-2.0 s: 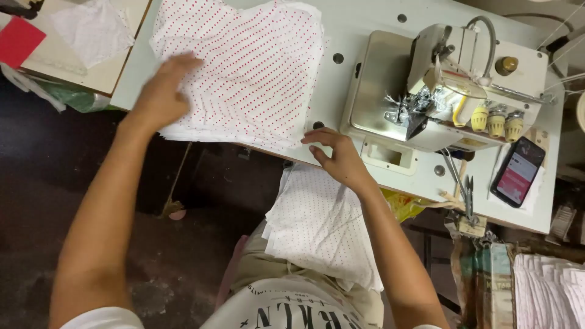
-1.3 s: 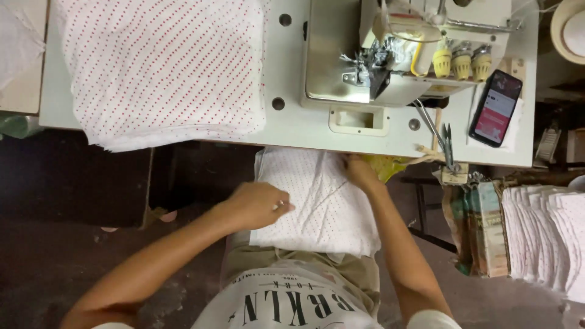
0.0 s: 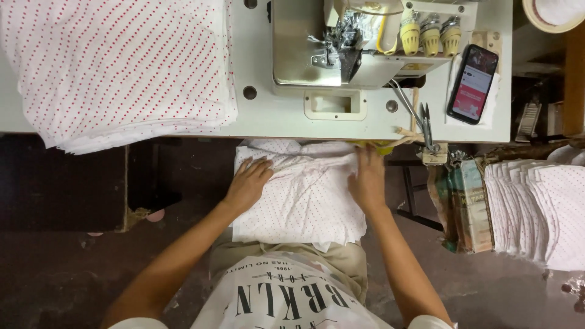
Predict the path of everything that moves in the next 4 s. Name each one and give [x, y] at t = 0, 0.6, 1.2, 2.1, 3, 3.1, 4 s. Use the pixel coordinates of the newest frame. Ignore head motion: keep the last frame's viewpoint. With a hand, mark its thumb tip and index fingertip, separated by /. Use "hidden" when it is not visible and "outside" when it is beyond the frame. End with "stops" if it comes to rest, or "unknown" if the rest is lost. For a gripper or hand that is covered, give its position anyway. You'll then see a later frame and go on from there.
bunch of red-dotted fabric panels: [300, 196] [297, 198] [289, 201] [71, 203] [131, 58] stops
bunch of red-dotted fabric panels: hidden hidden [305, 160] [305, 160] [298, 191] [299, 192] [296, 188]
left hand: [266, 176]/[271, 175] [276, 213]/[283, 208] [230, 200]/[227, 189] outside [94, 132]/[48, 112] [132, 138]/[121, 127] [316, 236]/[322, 207]
right hand: [352, 175]/[356, 144] [338, 179]/[335, 167] [337, 219]/[337, 208] [221, 179]/[196, 149] [322, 162]/[311, 160] [331, 159]/[328, 162] [314, 210]/[315, 187]

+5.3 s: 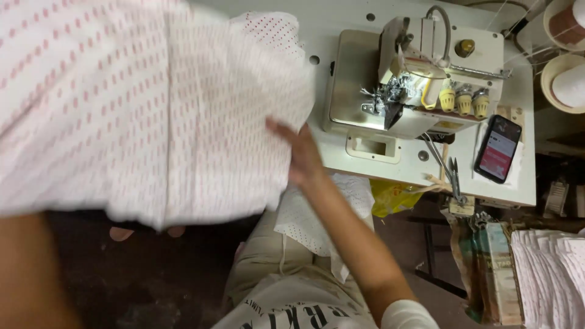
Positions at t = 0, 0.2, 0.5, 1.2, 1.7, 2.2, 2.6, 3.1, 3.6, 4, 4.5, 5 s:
bunch of red-dotted fabric panels: [155, 114] [180, 65] [207, 75] [211, 83] [211, 83] [211, 83] [211, 83] [211, 83] hidden hidden hidden hidden
red-dotted white fabric piece: [315, 219] [315, 219] [315, 219] [315, 219] [342, 208] [321, 206] [231, 181] outside [210, 78] [215, 74] hidden hidden
thick bundle of red-dotted fabric: hidden hidden hidden hidden hidden hidden hidden hidden hidden hidden [214, 59] [113, 120]
right hand: [268, 127]/[263, 104] [278, 56]/[276, 50] [262, 126]/[267, 119] [369, 235]/[369, 224] [347, 265]/[338, 269] [322, 207]/[315, 202] [362, 178]/[360, 184] outside [280, 112]/[279, 114] [271, 118]/[276, 125] [276, 95]/[271, 95] [242, 111]/[239, 69]

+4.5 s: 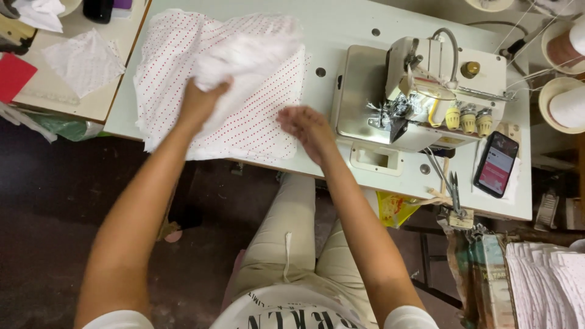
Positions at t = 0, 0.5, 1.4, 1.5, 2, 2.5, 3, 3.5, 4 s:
stack of red-dotted white fabric: hidden [235, 101] [235, 101] [235, 101] [235, 101] [235, 101] [235, 101] [231, 97] [245, 132]
thick bundle of red-dotted fabric: [233, 78] [147, 147] [351, 261] [352, 282] [373, 254] [381, 259] [381, 260] [386, 242] [386, 242]
left hand: [229, 88]/[216, 72] [165, 29]/outside [291, 251]/[295, 250] [309, 262]/[306, 258] [335, 254]/[328, 255] [334, 278]/[324, 245] [331, 282]/[332, 247] [262, 51]/[242, 39] [286, 96]/[275, 81]
right hand: [289, 112]/[284, 111] [265, 134]/[260, 91] [403, 255]/[396, 256] [407, 276]/[401, 277] [407, 285]/[406, 287] [398, 266]/[405, 269] [371, 217]/[366, 202] [342, 241]/[336, 234] [351, 235]/[342, 227]

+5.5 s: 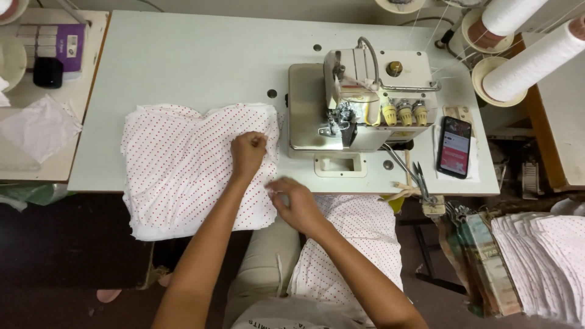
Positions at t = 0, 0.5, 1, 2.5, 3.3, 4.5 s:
red-dotted white fabric panel: [206, 170] [204, 155] [257, 218] [275, 185] [275, 185] [266, 194]
red-dotted white fabric panel: hidden hidden hidden [357, 257] [372, 257] [304, 181]
left hand: [267, 139]/[266, 138] [188, 158]/[187, 152] [311, 130]/[315, 129] [323, 298]/[320, 296] [379, 222]/[375, 222] [326, 138]/[323, 139]
right hand: [273, 196]/[268, 187] [232, 192]/[229, 183] [312, 199]/[309, 193] [383, 274]/[379, 267] [405, 268]/[402, 260] [331, 193]/[331, 188]

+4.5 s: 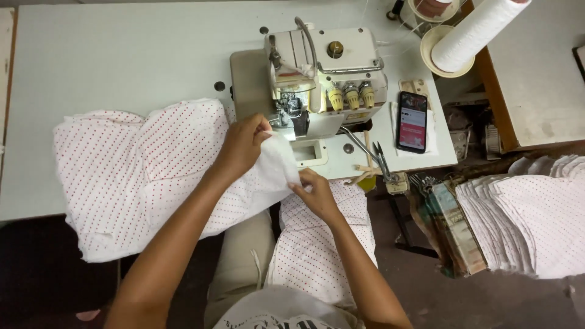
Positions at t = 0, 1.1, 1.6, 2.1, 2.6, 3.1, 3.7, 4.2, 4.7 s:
red-dotted white fabric panel: [219, 196] [277, 228] [238, 222] [216, 181] [241, 171] [215, 127] [218, 96] [213, 80] [213, 80]
red-dotted white fabric panel: [256, 178] [211, 321] [192, 253] [219, 175] [245, 164] [220, 124] [218, 94] [215, 80] [215, 80]
left hand: [270, 131]/[267, 132] [223, 205]/[226, 204] [234, 109]/[241, 107] [278, 140]/[278, 132] [262, 116]/[261, 106] [211, 138]/[207, 108] [264, 96]/[252, 71] [221, 123]/[236, 164] [185, 107]/[177, 111]
right hand: [289, 185]/[289, 180] [362, 241]/[364, 236] [318, 224]/[326, 215] [280, 166]/[281, 165] [290, 172]/[291, 170] [285, 169]/[285, 171] [286, 136]/[287, 152] [323, 169]/[321, 184] [235, 232]/[236, 204]

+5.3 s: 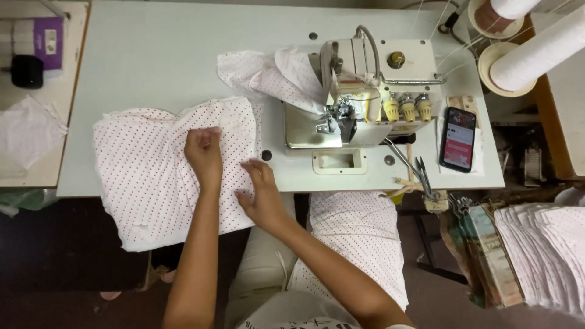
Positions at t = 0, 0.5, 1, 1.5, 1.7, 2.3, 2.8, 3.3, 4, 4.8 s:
red-dotted white fabric panel: [183, 169] [192, 166] [253, 212] [266, 190] [264, 185] stops
red-dotted white fabric panel: hidden hidden hidden hidden [351, 252] [354, 256] [353, 258] [353, 256] [357, 259] [425, 264]
left hand: [220, 128]/[214, 130] [168, 165]/[161, 165] [297, 121]/[298, 107] [322, 148]/[315, 124] [314, 239]/[313, 240] [310, 289]/[306, 282] [333, 248]/[333, 247] [341, 238]/[340, 236] [347, 235]/[343, 232] [354, 227]/[360, 224]
right hand: [239, 194]/[242, 168] [230, 191]/[246, 162] [300, 212]/[297, 207] [350, 205]/[348, 206] [374, 226]/[369, 222] [365, 268]/[363, 259] [379, 265]/[376, 258] [384, 264]/[380, 261] [311, 314]/[305, 310] [458, 319]/[445, 311]

